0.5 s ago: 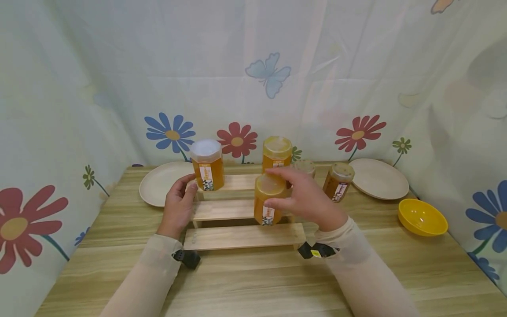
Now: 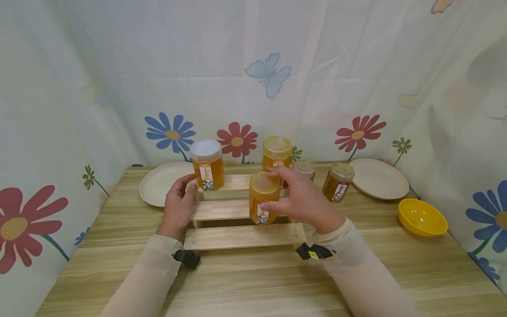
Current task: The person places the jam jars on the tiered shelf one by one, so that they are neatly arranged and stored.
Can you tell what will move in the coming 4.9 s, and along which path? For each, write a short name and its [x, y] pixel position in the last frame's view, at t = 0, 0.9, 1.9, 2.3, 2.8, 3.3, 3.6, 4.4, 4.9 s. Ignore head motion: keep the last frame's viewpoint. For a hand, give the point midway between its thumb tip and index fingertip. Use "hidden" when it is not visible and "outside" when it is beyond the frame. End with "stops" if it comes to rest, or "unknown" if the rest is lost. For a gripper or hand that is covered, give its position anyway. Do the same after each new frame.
orange jam jar with yellowish lid: [264, 198] [257, 194] [253, 194] [249, 195] [244, 194] stops
right hand: [258, 189] [254, 189] [250, 188] [246, 188] [243, 187] [247, 184] [276, 164] [327, 155] [327, 166]

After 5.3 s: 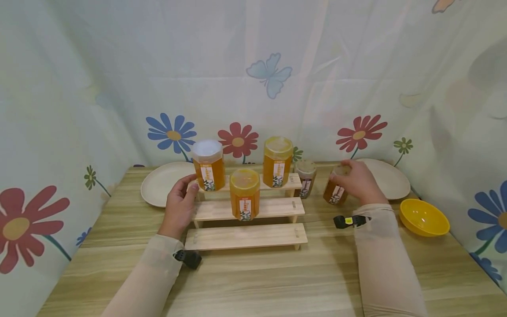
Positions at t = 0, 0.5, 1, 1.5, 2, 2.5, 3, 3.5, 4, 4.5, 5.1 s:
amber jam jar with speckled top: [337, 185] [338, 185] [338, 186] [336, 188] [326, 204] [299, 218] [270, 228] [254, 231] [248, 232] [242, 232] [234, 232]
right hand: [329, 168] [331, 170] [331, 171] [326, 172] [314, 189] [287, 208] [258, 219] [242, 223] [237, 223] [231, 223] [223, 221]

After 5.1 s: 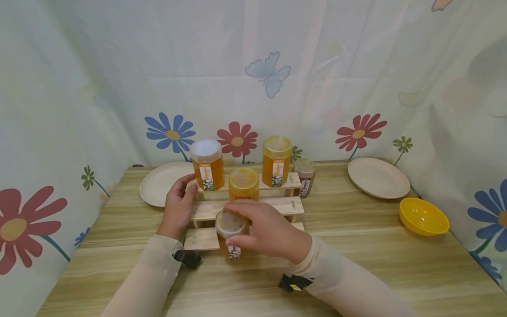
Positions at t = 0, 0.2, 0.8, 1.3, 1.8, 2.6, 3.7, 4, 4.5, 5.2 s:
amber jam jar with speckled top: [233, 232] [231, 233] [230, 232] [224, 230] [219, 228] [211, 227] stops
right hand: [222, 221] [221, 222] [221, 220] [219, 222] [214, 217] [210, 218] [209, 217] [229, 198] [303, 146] [308, 154]

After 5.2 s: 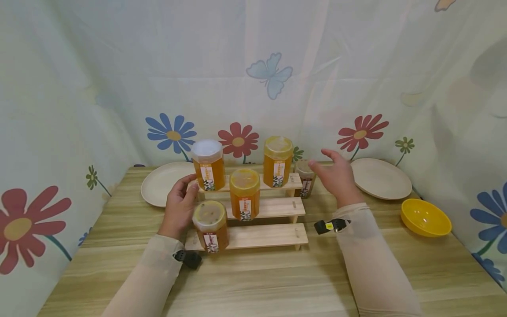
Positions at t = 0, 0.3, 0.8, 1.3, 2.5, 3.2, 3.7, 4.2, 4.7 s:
dark brown jam jar: [305, 179] [305, 179] [306, 178] [310, 181] [312, 184] [328, 184] [311, 207] [291, 225] [286, 223]
right hand: [309, 155] [305, 162] [301, 164] [303, 168] [304, 170] [318, 169] [299, 192] [278, 213] [277, 212]

